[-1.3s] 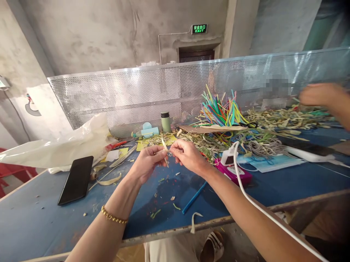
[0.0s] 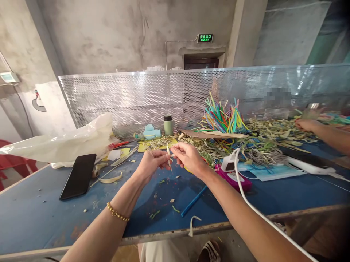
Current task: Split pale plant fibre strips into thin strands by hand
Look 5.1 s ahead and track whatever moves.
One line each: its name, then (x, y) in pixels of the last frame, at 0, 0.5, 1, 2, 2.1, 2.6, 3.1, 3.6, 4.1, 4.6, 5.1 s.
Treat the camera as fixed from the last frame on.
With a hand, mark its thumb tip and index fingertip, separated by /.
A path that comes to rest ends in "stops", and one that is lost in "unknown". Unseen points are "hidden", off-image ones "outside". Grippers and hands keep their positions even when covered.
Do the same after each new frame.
left hand: (174, 155)/(172, 161) (174, 156)/(172, 161) (174, 157)/(174, 163) (172, 155)/(169, 157) (172, 155)/(168, 158) (171, 155)/(169, 159) (170, 154)/(167, 156) (176, 156)/(174, 160) (173, 156)/(172, 159) (173, 155)/(171, 160) (172, 156)/(172, 155)

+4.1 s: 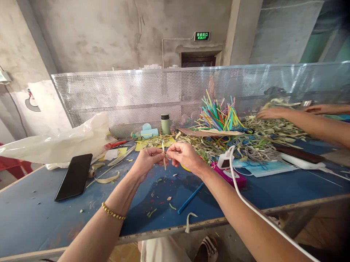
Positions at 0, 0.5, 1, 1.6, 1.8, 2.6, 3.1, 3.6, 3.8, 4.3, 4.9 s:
right hand: (167, 153)/(168, 155) (166, 154)/(169, 158) (166, 154)/(170, 159) (167, 151)/(169, 155) (166, 151)/(169, 155) (173, 143)/(173, 146) (167, 156)/(169, 162) (169, 159)/(170, 164) (169, 160)/(169, 165) (169, 146)/(169, 151) (165, 151)/(169, 155)

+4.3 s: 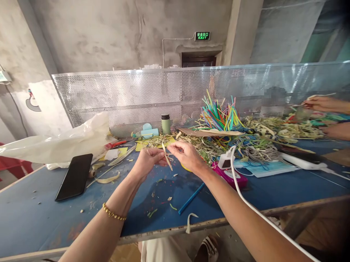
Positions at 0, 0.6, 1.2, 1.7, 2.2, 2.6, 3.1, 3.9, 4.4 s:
left hand: (171, 153)/(171, 156) (174, 156)/(172, 162) (174, 157)/(172, 160) (173, 155)/(171, 161) (173, 156)/(171, 160) (164, 145)/(172, 152) (171, 153)/(169, 157) stops

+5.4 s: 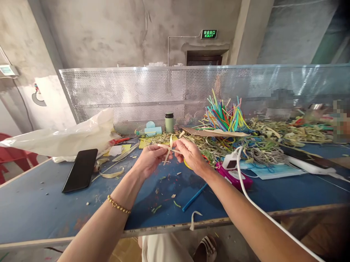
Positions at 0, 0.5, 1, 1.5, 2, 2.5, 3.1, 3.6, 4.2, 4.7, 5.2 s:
pale plant fibre strip: (169, 149) (169, 148) (168, 149) (168, 150) (168, 150) (169, 150) (169, 153) (165, 147) (164, 145) (161, 147) (166, 148)
left hand: (170, 149)/(171, 150) (173, 151)/(170, 152) (171, 152)/(167, 153) (170, 150)/(171, 151) (172, 147)/(167, 149) (172, 149)/(168, 152) (172, 149)/(167, 152) (169, 148)/(166, 149) (170, 147)/(168, 149) (167, 145)/(165, 146) (171, 147)/(169, 150)
right hand: (176, 142)/(173, 149) (169, 151)/(172, 156) (169, 154)/(173, 160) (171, 149)/(174, 156) (169, 152)/(172, 154) (170, 154)/(172, 152) (171, 156)/(174, 154) (176, 144)/(173, 146) (171, 148)/(170, 149) (180, 139)/(177, 139) (171, 148)/(171, 151)

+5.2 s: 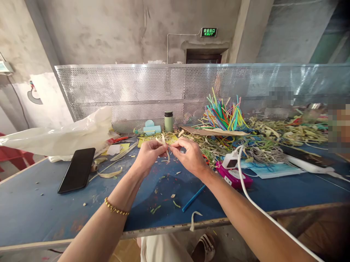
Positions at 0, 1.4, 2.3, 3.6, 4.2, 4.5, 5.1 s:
pale plant fibre strip: (166, 147) (166, 142) (168, 150) (172, 150) (169, 148) (171, 148) (173, 150)
left hand: (171, 146)/(169, 149) (171, 145)/(169, 147) (175, 150)/(171, 151) (177, 151)/(176, 157) (173, 150)/(173, 153) (175, 151)/(175, 154) (175, 151)/(175, 157)
right hand: (171, 147)/(171, 150) (167, 149)/(165, 150) (171, 147)/(170, 148) (173, 145)/(174, 148) (179, 138)/(174, 147) (173, 144)/(174, 145) (173, 145)/(173, 147)

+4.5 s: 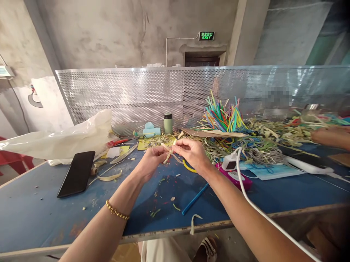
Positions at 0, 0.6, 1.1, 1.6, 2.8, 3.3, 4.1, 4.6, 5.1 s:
pale plant fibre strip: (171, 151) (172, 153) (173, 160) (170, 163) (165, 152) (163, 152) (162, 147) (166, 147) (164, 151)
left hand: (175, 154)/(174, 157) (175, 153)/(175, 159) (177, 162)/(175, 168) (173, 160)/(175, 166) (171, 153)/(172, 153) (169, 147)/(170, 151) (167, 149)/(164, 151) (167, 153)/(165, 153) (167, 151)/(170, 149)
right hand: (172, 146)/(173, 148) (172, 147)/(173, 149) (171, 150)/(173, 152) (171, 152)/(172, 154) (171, 153)/(165, 153) (171, 155)/(166, 154) (165, 159)/(161, 162) (164, 158)/(162, 160) (171, 151)/(166, 151)

